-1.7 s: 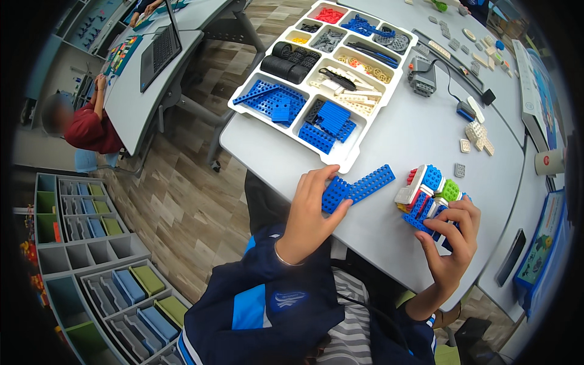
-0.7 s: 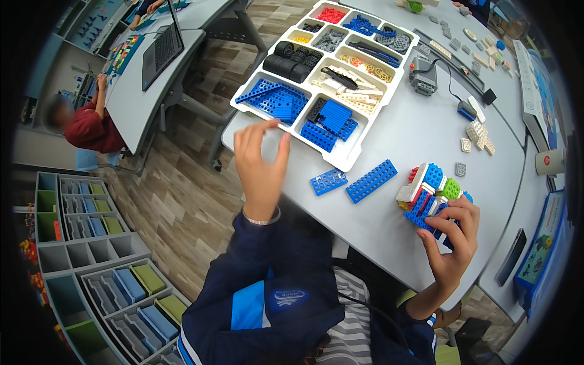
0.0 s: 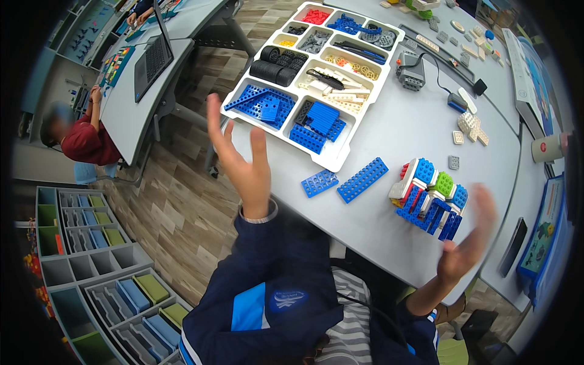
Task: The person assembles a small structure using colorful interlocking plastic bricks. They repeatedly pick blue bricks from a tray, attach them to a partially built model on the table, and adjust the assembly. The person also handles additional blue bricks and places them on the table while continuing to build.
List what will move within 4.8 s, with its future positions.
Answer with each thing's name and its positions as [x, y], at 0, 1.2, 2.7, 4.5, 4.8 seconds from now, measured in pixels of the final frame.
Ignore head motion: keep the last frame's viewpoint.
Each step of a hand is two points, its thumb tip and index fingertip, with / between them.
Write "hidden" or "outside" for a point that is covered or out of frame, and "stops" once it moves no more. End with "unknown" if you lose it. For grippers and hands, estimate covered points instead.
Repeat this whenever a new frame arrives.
left hand: [264, 122]/[210, 96] [283, 232]/[286, 162] [303, 137]/[301, 132] [329, 144]/[327, 131] [329, 143]/[329, 129]
right hand: [440, 245]/[472, 193] [351, 279]/[385, 179] [301, 267]/[315, 251] [300, 252]/[309, 244] [299, 251]/[309, 244]

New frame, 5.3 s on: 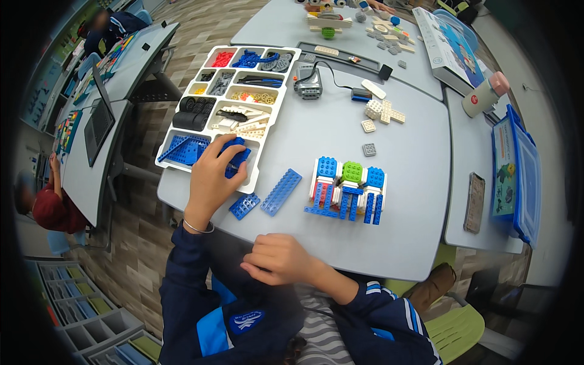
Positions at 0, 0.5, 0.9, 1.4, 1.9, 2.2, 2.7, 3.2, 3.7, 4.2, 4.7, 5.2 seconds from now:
wide blue plate: [235, 150] [234, 149] [254, 199] [258, 225] [261, 232] [281, 217] [274, 211] [251, 187] [242, 160] stops
stack of blue bricks: [242, 156] [242, 156] [242, 156] [242, 156] [242, 156] [242, 156] [242, 156] [222, 163] [232, 182] [232, 195] [226, 214] [233, 233]
left hand: [242, 165]/[242, 149] [235, 157]/[233, 150] [234, 195]/[230, 188] [258, 225]/[253, 211] [263, 232]/[263, 219] [263, 226]/[259, 204] [252, 170]/[239, 151] [226, 174]/[214, 148] [229, 186]/[233, 173] [233, 195]/[242, 195] [234, 221]/[239, 211] [231, 230]/[244, 230]
right hand: [245, 265]/[252, 263] [246, 260]/[260, 262] [253, 261]/[258, 247] [267, 234]/[272, 230] [271, 234]/[280, 244] [288, 221]/[294, 235] [279, 218]/[290, 232] [257, 197]/[264, 213] [263, 180]/[248, 183] [248, 200]/[244, 191] [246, 229]/[242, 205] [244, 247]/[255, 232]

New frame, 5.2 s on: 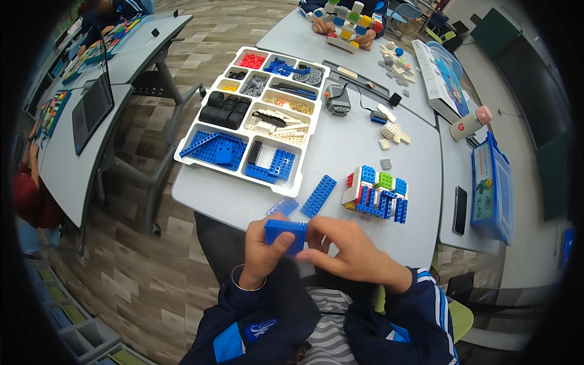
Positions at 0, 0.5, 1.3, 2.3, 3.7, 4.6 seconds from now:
stack of blue bricks: [286, 235] [314, 247] [331, 241] [326, 248] [325, 247] [326, 243]
left hand: [289, 232]/[290, 233] [323, 250]/[323, 254] [337, 246]/[335, 246] [326, 228]/[321, 243] [322, 226]/[320, 244] [318, 220]/[318, 240]
right hand: [302, 248]/[309, 233] [315, 266]/[309, 248] [331, 253]/[334, 246] [322, 260]/[321, 252] [319, 261]/[324, 254] [321, 255]/[326, 253]

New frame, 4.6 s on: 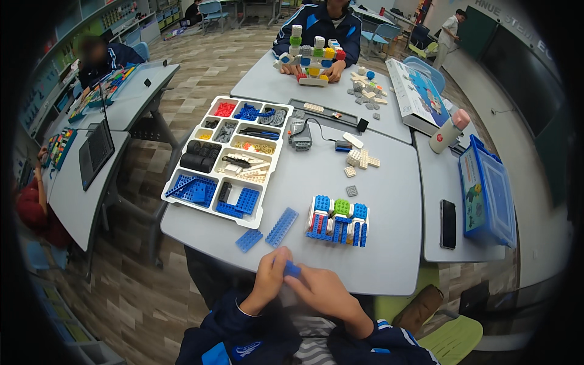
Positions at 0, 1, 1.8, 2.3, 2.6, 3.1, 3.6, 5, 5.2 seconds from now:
stack of blue bricks: [290, 269] [269, 262] [292, 264] [302, 260] [305, 255] [298, 253] [300, 254] [249, 218] [249, 221]
left hand: [282, 248]/[287, 267] [269, 245]/[270, 261] [291, 248]/[292, 263] [300, 246]/[300, 259] [311, 247]/[300, 254] [298, 263]/[296, 255] [292, 262]/[288, 249] [235, 225]/[236, 212] [237, 230]/[235, 216]
right hand: [286, 280]/[295, 279] [271, 266]/[268, 266] [294, 272]/[291, 273] [303, 268]/[302, 275] [308, 260]/[306, 270] [303, 260]/[297, 260] [298, 262]/[294, 253] [242, 226]/[241, 216] [243, 228]/[242, 219]

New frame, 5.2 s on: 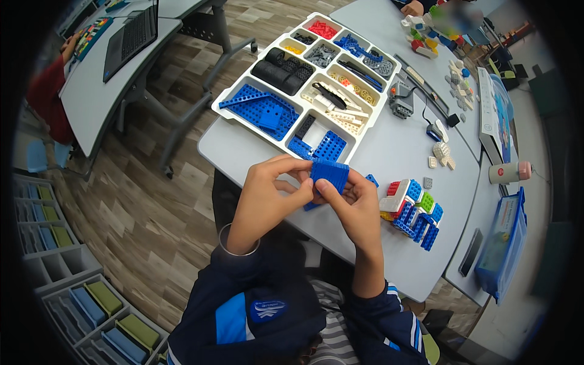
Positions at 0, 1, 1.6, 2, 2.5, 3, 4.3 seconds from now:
stack of blue bricks: [328, 176] [317, 193] [319, 207] [330, 209] [331, 204] [320, 207] [306, 139]
left hand: [310, 183]/[311, 163] [309, 203]/[310, 184] [305, 216]/[313, 200] [317, 217]/[325, 197] [328, 217]/[329, 195] [320, 206]/[325, 201] [312, 150]/[309, 120]
right hand: [320, 183]/[317, 169] [313, 206]/[314, 174] [318, 219]/[314, 182] [326, 231]/[326, 187] [321, 230]/[334, 168] [313, 226]/[324, 185] [304, 205]/[317, 171]

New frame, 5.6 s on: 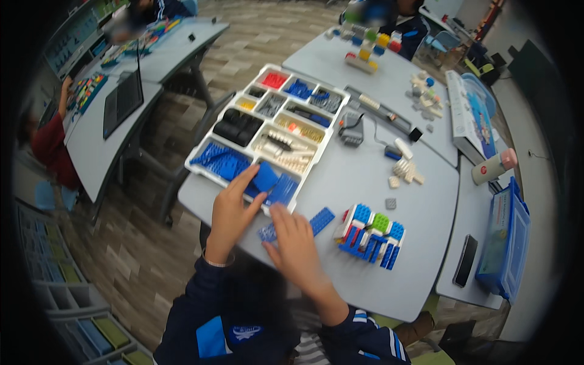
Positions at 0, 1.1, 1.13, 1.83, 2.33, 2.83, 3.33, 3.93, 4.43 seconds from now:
stack of blue bricks: [264, 178] [252, 177] [253, 177] [261, 181] [261, 185] [259, 187] [257, 190] [262, 194] [260, 194]
left hand: [263, 195]/[256, 167] [246, 192]/[237, 168] [246, 193]/[239, 169] [259, 190]/[254, 174] [260, 193]/[255, 176] [259, 196]/[252, 179] [255, 195]/[250, 180] [261, 203]/[255, 185] [257, 199]/[253, 186]

